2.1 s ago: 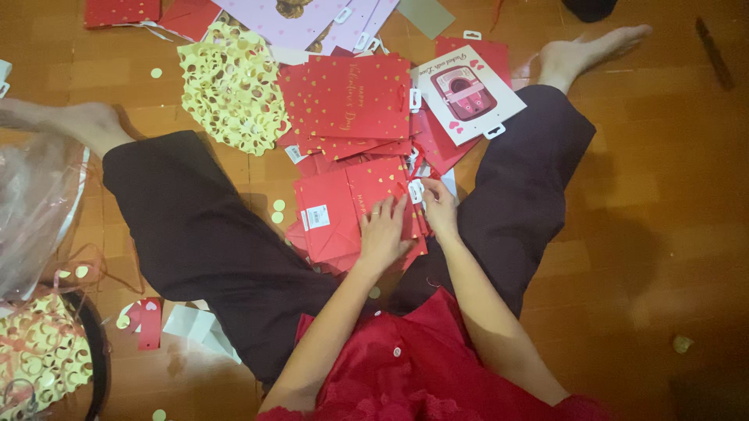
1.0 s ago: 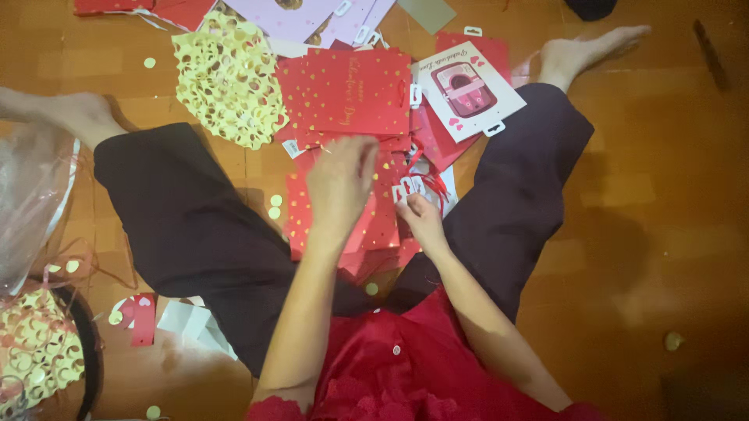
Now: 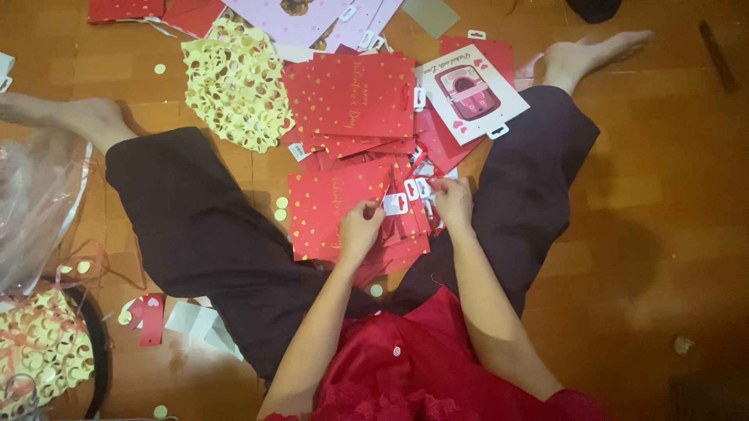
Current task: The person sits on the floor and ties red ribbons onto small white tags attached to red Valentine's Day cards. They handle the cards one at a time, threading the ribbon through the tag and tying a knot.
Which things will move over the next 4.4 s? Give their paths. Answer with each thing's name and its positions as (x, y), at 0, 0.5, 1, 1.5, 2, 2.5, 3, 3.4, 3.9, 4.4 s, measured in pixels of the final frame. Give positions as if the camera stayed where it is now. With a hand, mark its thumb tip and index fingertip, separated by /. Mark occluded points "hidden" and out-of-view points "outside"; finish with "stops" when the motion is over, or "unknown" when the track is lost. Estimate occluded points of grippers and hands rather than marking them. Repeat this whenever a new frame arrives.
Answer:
red ribbon: hidden hidden (392, 209) (384, 217) (388, 216) (363, 193) (365, 192) (368, 191) (372, 201) (382, 212)
left hand: (379, 209)/(373, 206) (370, 208)/(369, 208) (369, 208)/(374, 208) (375, 212)/(379, 211) (379, 217)/(378, 216) (326, 185)/(329, 185) (332, 170)/(335, 170) (341, 165)/(341, 156) (342, 167)/(342, 166) (372, 193)/(371, 193)
right hand: (439, 191)/(436, 185) (437, 178)/(439, 176) (389, 205)/(389, 201) (389, 214)/(390, 212) (392, 208)/(393, 204) (399, 207)/(410, 178) (397, 210)/(390, 196) (396, 212)/(390, 201) (402, 221)/(395, 220) (396, 209)/(399, 188)

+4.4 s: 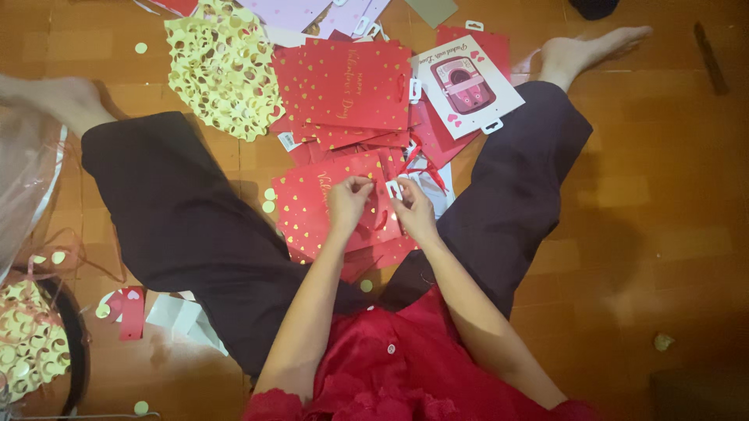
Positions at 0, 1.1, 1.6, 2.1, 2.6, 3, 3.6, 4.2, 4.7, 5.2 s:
red Valentine's gift bag with gold hearts: (336, 205) (339, 209) (344, 210) (346, 212) (341, 208) (337, 205) (338, 194) (336, 191) (357, 114) (364, 67)
red ribbon: (379, 205) (382, 214) (377, 213) (421, 185) (425, 186) (397, 205) (389, 192) (382, 184) (414, 100) (406, 80)
left hand: (370, 185)/(368, 185) (380, 193)/(380, 194) (353, 184)/(365, 186) (368, 194)/(371, 190) (405, 219)/(381, 188) (383, 199)/(373, 190) (381, 200)/(373, 181) (390, 199)/(377, 182) (346, 195)/(334, 182) (391, 213)/(381, 193)
right hand: (394, 201)/(397, 180) (396, 199)/(391, 182) (407, 193)/(404, 189) (458, 180)/(459, 176) (459, 179)/(460, 174) (412, 196)/(409, 194) (400, 211)/(396, 188) (392, 217)/(405, 171) (436, 142)/(450, 111) (416, 176)/(415, 166)

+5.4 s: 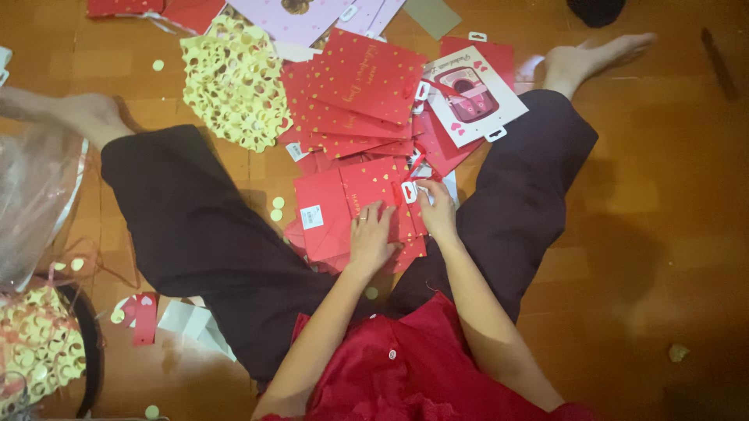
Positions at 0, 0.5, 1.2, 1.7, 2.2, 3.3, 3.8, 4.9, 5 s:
red Valentine's gift bag with gold hearts: (353, 208) (355, 211) (348, 209) (333, 213) (333, 205) (336, 216) stops
red ribbon: hidden hidden hidden hidden hidden (414, 170) (414, 170) (387, 220) (386, 221)
left hand: (398, 249)/(391, 209) (393, 244)/(388, 212) (401, 239)/(384, 207) (373, 201)/(368, 201) (388, 210)/(385, 191) (386, 213)/(373, 206) (385, 213)/(374, 205) (371, 215)/(374, 218) (373, 215)/(376, 221)
right hand: (421, 193)/(420, 183) (420, 195)/(418, 186) (413, 196)/(414, 175) (405, 208)/(405, 180) (393, 212)/(392, 208) (445, 184)/(438, 171) (454, 185)/(449, 167) (390, 216)/(390, 213) (390, 218)/(390, 215)

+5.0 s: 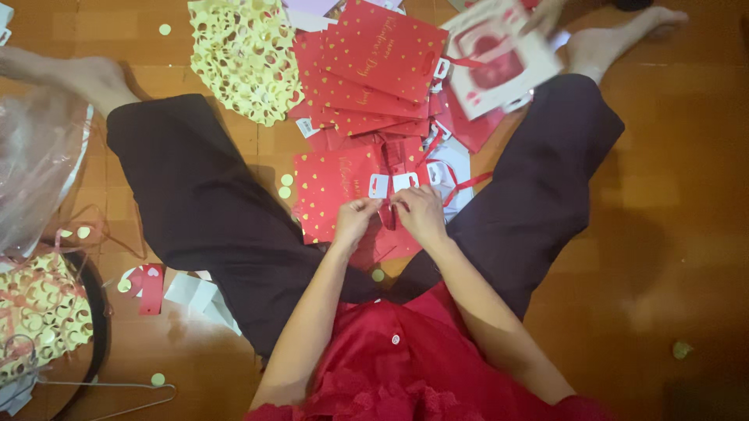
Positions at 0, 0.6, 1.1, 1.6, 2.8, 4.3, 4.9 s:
red Valentine's gift bag with gold hearts: (342, 194) (344, 195) (352, 194) (356, 189) (350, 191) (346, 200) (344, 198)
red ribbon: (392, 207) (393, 210) (388, 197) (378, 168) (393, 184) (426, 184) (399, 190)
left hand: (379, 200)/(382, 206) (386, 204)/(386, 200) (375, 195)/(377, 194) (341, 140)/(342, 140) (385, 175)/(382, 172) (387, 188)/(380, 194) (388, 179)/(380, 184)
right hand: (397, 204)/(397, 201) (398, 206)/(398, 200) (403, 202)/(409, 170) (408, 195)/(403, 188) (409, 197)/(411, 176) (465, 175)/(458, 172) (397, 218)/(398, 184)

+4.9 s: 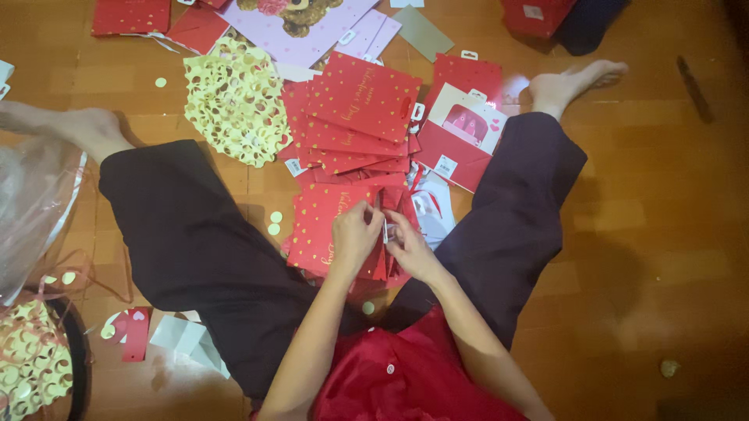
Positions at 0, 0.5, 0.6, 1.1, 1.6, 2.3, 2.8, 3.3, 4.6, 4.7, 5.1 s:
red Valentine's gift bag with gold hearts: (337, 229) (344, 225) (348, 228) (346, 222) (342, 220) (365, 180) (353, 123) (359, 118) stops
red Valentine's gift bag with gold hearts: hidden hidden hidden hidden hidden (357, 233) (357, 233) (357, 233) (356, 234) (354, 231) (342, 229)
red ribbon: (390, 220) (389, 220) (394, 217) (393, 226) (387, 219) (399, 167) (394, 143) (395, 151) stops
left hand: (379, 209)/(371, 214) (381, 207)/(374, 213) (387, 210)/(378, 216) (376, 205)/(369, 213) (369, 199)/(364, 209) (365, 215)/(367, 213) (373, 226)/(374, 222) (392, 235)/(391, 217) (393, 240)/(386, 225) (399, 238)/(382, 226) (398, 236)/(374, 209)
right hand: (388, 246)/(388, 213) (399, 243)/(387, 227) (400, 238)/(394, 231) (398, 246)/(391, 218) (381, 254)/(417, 201) (413, 184)/(427, 151) (418, 161)/(431, 140) (422, 211)/(426, 200) (410, 213)/(415, 197) (410, 213)/(414, 198) (411, 212)/(401, 206)

